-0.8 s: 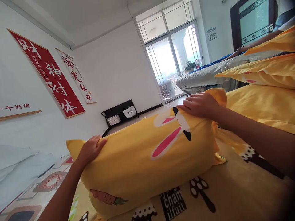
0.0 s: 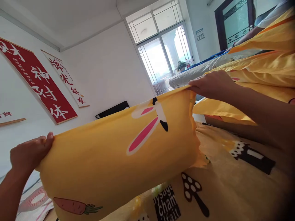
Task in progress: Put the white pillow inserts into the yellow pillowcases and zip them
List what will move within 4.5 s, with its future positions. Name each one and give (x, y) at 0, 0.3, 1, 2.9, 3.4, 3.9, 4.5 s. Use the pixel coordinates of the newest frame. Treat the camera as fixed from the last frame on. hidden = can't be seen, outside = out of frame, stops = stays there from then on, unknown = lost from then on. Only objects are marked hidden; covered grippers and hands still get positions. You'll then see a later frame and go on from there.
yellow pillow with rabbit and carrot print: (128, 164) (124, 163) (151, 161) hidden (164, 165) (161, 167) (158, 172)

